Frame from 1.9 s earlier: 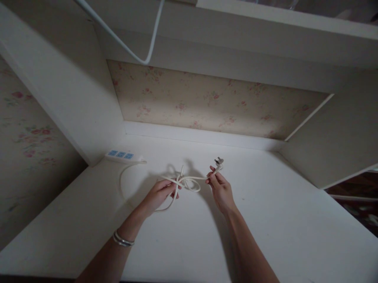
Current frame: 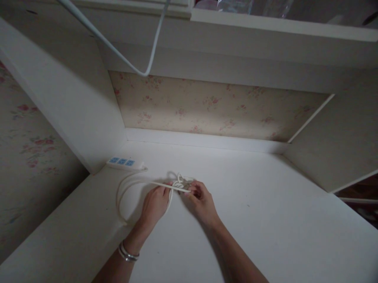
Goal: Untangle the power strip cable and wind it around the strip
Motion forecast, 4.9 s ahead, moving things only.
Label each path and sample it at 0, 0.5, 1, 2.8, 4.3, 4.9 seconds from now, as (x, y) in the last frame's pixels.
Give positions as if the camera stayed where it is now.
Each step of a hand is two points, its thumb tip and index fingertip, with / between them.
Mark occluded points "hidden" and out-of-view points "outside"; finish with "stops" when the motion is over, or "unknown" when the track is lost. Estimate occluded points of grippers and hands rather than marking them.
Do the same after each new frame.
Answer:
white power strip with cable: (177, 185) (178, 181) (189, 187) (184, 187) (179, 186) (189, 189)
left hand: (170, 186)/(172, 189) (158, 189)/(156, 194) (186, 187)/(187, 188) (182, 195)/(181, 183) (182, 194)/(180, 183) (187, 195)/(188, 191)
right hand: (186, 194)/(189, 185) (192, 190)/(189, 188) (179, 228)/(163, 233) (272, 190)/(275, 186) (194, 189)/(191, 186) (191, 195)/(192, 187)

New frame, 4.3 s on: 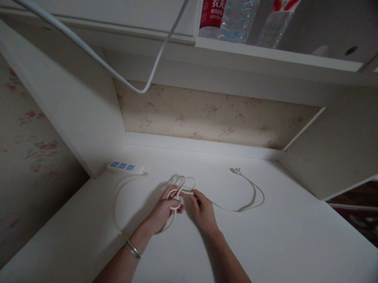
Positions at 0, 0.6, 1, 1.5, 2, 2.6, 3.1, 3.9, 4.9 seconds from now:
white power strip with cable: (179, 192) (188, 195) (196, 192) (194, 193) (194, 188) (196, 189) (197, 191) (195, 197) (189, 206)
left hand: (181, 200)/(180, 189) (186, 201)/(188, 197) (178, 198)/(181, 189) (170, 191)/(171, 196) (163, 189)/(170, 182) (155, 185)/(165, 183) (154, 182)/(162, 178) (144, 185)/(148, 179) (173, 201)/(175, 195)
right hand: (193, 195)/(190, 192) (190, 201)/(191, 193) (207, 191)/(209, 189) (211, 189)/(209, 189) (214, 190)/(211, 187) (218, 190)/(215, 187) (225, 190)/(221, 184) (226, 195)/(225, 190) (209, 164)/(204, 148)

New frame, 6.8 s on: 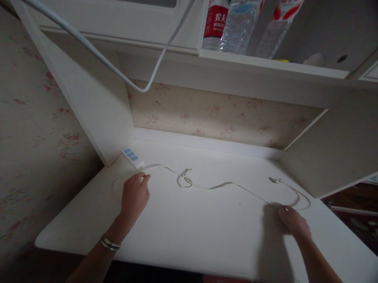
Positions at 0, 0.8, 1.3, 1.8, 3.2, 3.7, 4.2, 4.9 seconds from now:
white power strip with cable: (185, 179) (185, 179) (174, 178) (180, 179) (182, 183) (184, 183) (179, 181) (184, 182)
left hand: (147, 184)/(152, 177) (186, 179)/(185, 178) (174, 175)/(174, 176) (178, 181)/(177, 177) (181, 185)/(182, 180) (185, 188)/(187, 186) (179, 183)/(180, 182) (183, 185)/(185, 188)
right hand: (280, 205)/(282, 205) (209, 195)/(207, 186) (193, 187)/(191, 186) (198, 187)/(197, 190) (190, 193)/(188, 193) (190, 192)/(191, 193) (191, 191)/(191, 190) (190, 188)/(189, 186)

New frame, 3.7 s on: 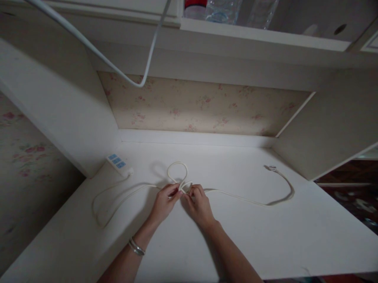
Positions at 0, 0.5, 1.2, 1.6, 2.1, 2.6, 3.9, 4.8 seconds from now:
white power strip with cable: (180, 186) (174, 184) (179, 184) (168, 177) (176, 184) (176, 184) (179, 186) (169, 180)
left hand: (181, 191)/(183, 188) (174, 187)/(176, 185) (178, 189)/(181, 191) (167, 181)/(170, 184) (175, 186)/(178, 184) (176, 186)/(179, 182) (178, 190)/(182, 189) (167, 183)/(169, 180)
right hand: (187, 195)/(188, 196) (188, 194)/(188, 192) (187, 190)/(186, 188) (198, 189)/(199, 194) (184, 192)/(183, 191) (187, 192)/(187, 195) (188, 191)/(188, 195) unknown

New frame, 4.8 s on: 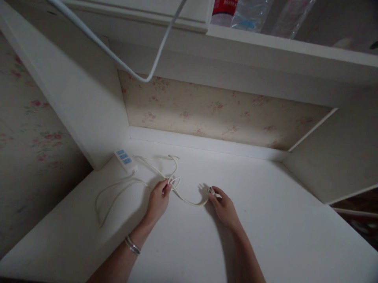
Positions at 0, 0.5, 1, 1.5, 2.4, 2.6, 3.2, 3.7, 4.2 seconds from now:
white power strip with cable: (173, 182) (175, 183) (178, 188) (182, 191) (194, 191) (196, 195) (206, 209) (206, 198) (198, 197)
left hand: (170, 185)/(173, 182) (174, 188)/(175, 182) (184, 195)/(183, 194) (187, 198)/(187, 199) (185, 223)/(193, 215) (185, 212)/(189, 214) (205, 220)/(209, 223) (190, 184)/(190, 180) (178, 192)/(178, 191)

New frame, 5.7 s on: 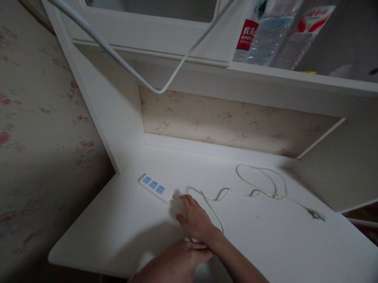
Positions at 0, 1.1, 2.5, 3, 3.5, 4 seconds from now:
white power strip with cable: (164, 193) (201, 258) (199, 233) (179, 187) (207, 238) (203, 221)
left hand: (196, 264)/(221, 257) outside/(205, 243) (195, 236)/(205, 212) (178, 192)/(177, 178) (203, 242)/(211, 224) (198, 226)/(205, 214)
right hand: (180, 214)/(180, 199) (193, 241)/(214, 242) (202, 192)/(204, 205) (206, 220)/(208, 219) (209, 194)/(221, 207) (211, 199)/(211, 220)

